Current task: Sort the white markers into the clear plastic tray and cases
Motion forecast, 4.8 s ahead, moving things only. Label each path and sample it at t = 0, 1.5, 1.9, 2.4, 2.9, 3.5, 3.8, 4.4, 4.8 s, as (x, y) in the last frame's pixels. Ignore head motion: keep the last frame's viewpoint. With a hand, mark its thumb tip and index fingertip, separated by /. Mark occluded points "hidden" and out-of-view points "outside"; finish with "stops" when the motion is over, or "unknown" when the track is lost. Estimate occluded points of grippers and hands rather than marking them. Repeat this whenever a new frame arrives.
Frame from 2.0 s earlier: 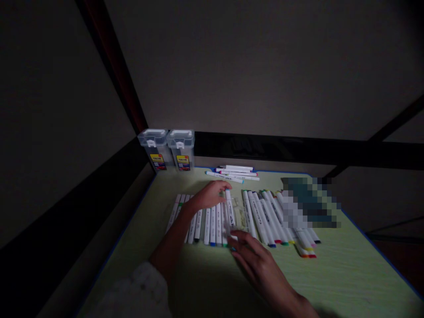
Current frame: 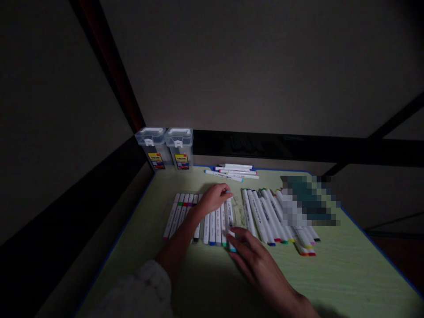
white marker with light blue ends: (231, 221) (230, 220) (231, 220) (231, 220) (232, 221) (234, 217) (237, 215) (247, 211) (256, 211)
left hand: (232, 194)/(231, 196) (232, 195)/(231, 196) (232, 195)/(231, 196) (233, 195)/(232, 196) (233, 195)/(233, 196) (235, 190)/(236, 189) (237, 190)/(240, 185) (241, 193)/(245, 186) (241, 196)/(244, 193)
right hand: (235, 254)/(224, 237) (235, 253)/(224, 237) (235, 253)/(223, 237) (236, 252)/(223, 237) (235, 253)/(222, 239) (238, 252)/(224, 240) (239, 251)/(225, 241) (244, 244)/(233, 233) (250, 239)/(241, 229)

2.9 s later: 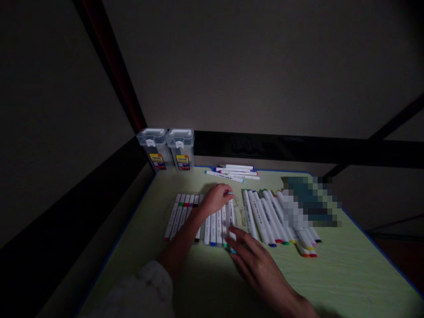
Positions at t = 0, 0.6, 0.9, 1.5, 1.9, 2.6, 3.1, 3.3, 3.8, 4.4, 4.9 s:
white marker with light blue ends: (233, 222) (234, 217) (237, 216) (248, 212) (256, 212) (260, 214) (263, 216) (263, 216) (266, 218) (268, 219) (269, 219)
left hand: (234, 196)/(233, 196) (236, 190)/(236, 190) (238, 191)/(241, 186) (241, 194)/(245, 187) (242, 196)/(245, 194) (239, 197)/(242, 195) (239, 198)/(241, 195) (239, 198)/(241, 196) (238, 200)/(241, 196) (238, 200)/(241, 195) (232, 195)/(235, 190)
right hand: (236, 254)/(223, 239) (239, 253)/(224, 240) (239, 251)/(226, 242) (245, 245)/(234, 234) (250, 240)/(241, 230) (258, 238)/(247, 230) (260, 241)/(252, 238) (259, 241)/(253, 239) (258, 237)/(257, 240) (258, 235)/(257, 238) (257, 238)/(252, 239)

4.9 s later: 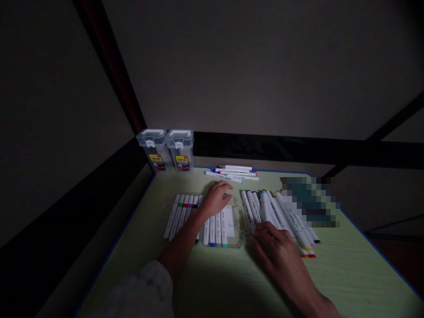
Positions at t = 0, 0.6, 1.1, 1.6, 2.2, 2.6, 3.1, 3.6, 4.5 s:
white marker with turquoise ends: (224, 178) (224, 178) (225, 177) (224, 183) (224, 187) stops
clear plastic tray of markers: (203, 220) (202, 215) (201, 211) (201, 211) (200, 214) stops
left hand: (231, 196)/(234, 191) (226, 190)/(224, 177) (226, 188)/(222, 175) (225, 188)/(222, 177) (226, 191)/(222, 182) (225, 192)/(221, 187) stops
right hand: (256, 239)/(251, 240) (253, 241)/(248, 242) (251, 242)/(246, 243) (252, 242)/(246, 244) (251, 242)/(245, 246) (250, 244)/(244, 246) (250, 244)/(243, 245) (250, 245)/(243, 246) (244, 252)/(236, 252)

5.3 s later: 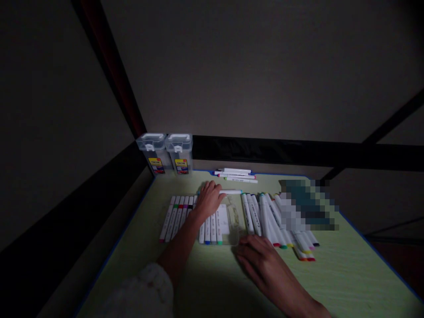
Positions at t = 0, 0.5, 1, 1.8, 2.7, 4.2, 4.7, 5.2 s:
white marker with turquoise ends: (223, 192) (225, 191) (229, 188) (235, 195) (240, 211) (241, 221) (242, 226) (243, 229)
left hand: (225, 195)/(221, 194) (225, 195)/(223, 192) (227, 193)/(225, 191) (233, 197)/(231, 199) (233, 213)/(234, 212) (235, 225)/(235, 221) (233, 227)/(235, 223) (236, 232)/(237, 227)
right hand: (242, 257)/(234, 257) (242, 257)/(235, 259) (242, 256)/(234, 256) (254, 248)/(245, 239) (252, 246)/(246, 232) (250, 249)/(242, 238) (254, 246)/(246, 236) (253, 246)/(241, 233)

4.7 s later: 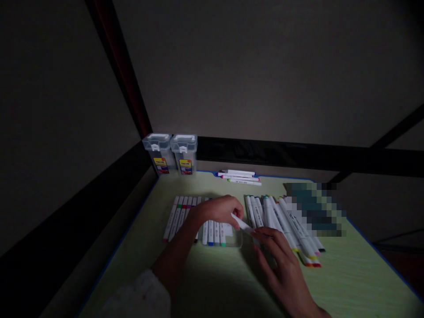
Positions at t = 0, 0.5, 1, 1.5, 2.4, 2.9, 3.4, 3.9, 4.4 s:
white marker with turquoise ends: (246, 228) (247, 231) (248, 237) (245, 228) (244, 226) (242, 229) (241, 229) (244, 231) (258, 258)
left hand: (237, 228)/(239, 224) (240, 234)/(241, 229) (238, 237)/(243, 230) (236, 225)/(235, 214) (223, 206)/(227, 202) (222, 205)/(229, 200) (222, 206)/(229, 202) (225, 207)/(231, 203) (233, 221)/(241, 217)
right hand: (258, 249)/(250, 238) (258, 249)/(245, 235) (252, 250)/(241, 227) (256, 248)/(245, 225) (256, 250)/(246, 227) (252, 253)/(242, 232) (252, 255)/(240, 235) (252, 257)/(241, 237) (258, 254)/(241, 238)

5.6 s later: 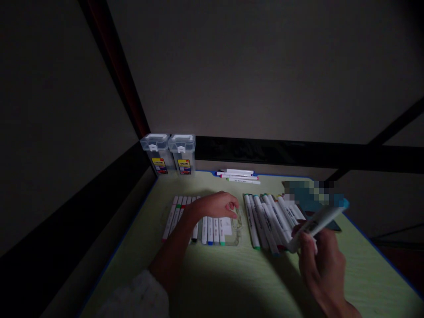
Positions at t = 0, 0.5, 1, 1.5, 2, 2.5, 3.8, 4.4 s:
white marker with turquoise ends: (317, 224) (286, 213) (283, 219) (280, 225) (280, 226) (279, 226) (280, 225) (282, 224)
left hand: (236, 218)/(239, 211) (232, 214)/(234, 207) (231, 213)/(234, 208) (231, 213)/(233, 208) (232, 214)/(234, 209) (231, 214)/(234, 209) (231, 205)/(234, 199) (231, 198)/(232, 188)
right hand: (301, 234)/(296, 229) (285, 227)/(286, 222) (284, 230)/(286, 225) (282, 234)/(284, 227) (282, 235)/(283, 227) (283, 234)/(281, 227) (278, 234)/(275, 226) (276, 235)/(272, 228)

